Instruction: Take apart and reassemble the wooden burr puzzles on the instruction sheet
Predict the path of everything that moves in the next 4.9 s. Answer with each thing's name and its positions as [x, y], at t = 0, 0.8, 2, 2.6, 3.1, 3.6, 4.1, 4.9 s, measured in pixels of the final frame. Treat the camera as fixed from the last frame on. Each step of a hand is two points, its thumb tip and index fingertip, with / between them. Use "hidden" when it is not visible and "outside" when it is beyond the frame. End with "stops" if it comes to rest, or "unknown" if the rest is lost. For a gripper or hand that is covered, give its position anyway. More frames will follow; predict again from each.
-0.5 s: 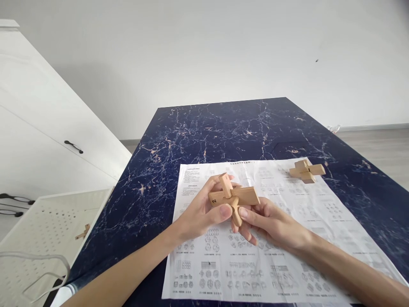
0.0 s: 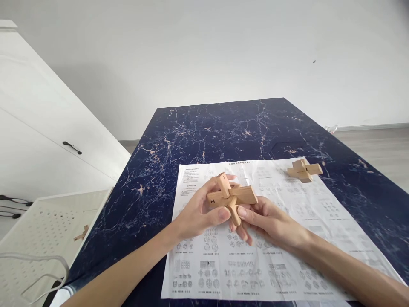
wooden cross burr puzzle: [231, 199] [234, 205] [233, 210] [230, 200] [223, 191] [229, 195] [232, 198] [231, 199]
left hand: [230, 215]/[237, 182] [253, 258]/[236, 176] [252, 253]/[243, 188] [245, 228]/[237, 192] [218, 188]/[231, 208] [226, 195]/[228, 173] [244, 244]/[238, 177] [246, 244]/[234, 184]
right hand: [236, 210]/[233, 224] [245, 195]/[248, 220] [245, 208]/[250, 234] [241, 196]/[253, 224] [244, 205]/[248, 211] [246, 202]/[243, 204] [250, 203]/[248, 203] [248, 202]/[250, 204]

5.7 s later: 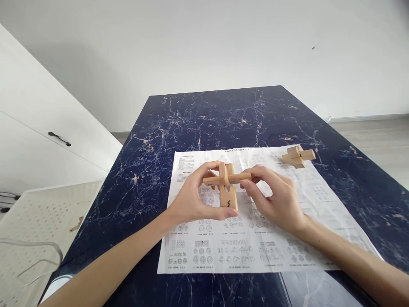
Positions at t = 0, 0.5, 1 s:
left hand: [239, 221]/[229, 170] [242, 215]/[230, 175] [237, 210]/[227, 172]
right hand: [243, 180]/[241, 182] [242, 177]/[241, 177] [230, 191]/[229, 177]

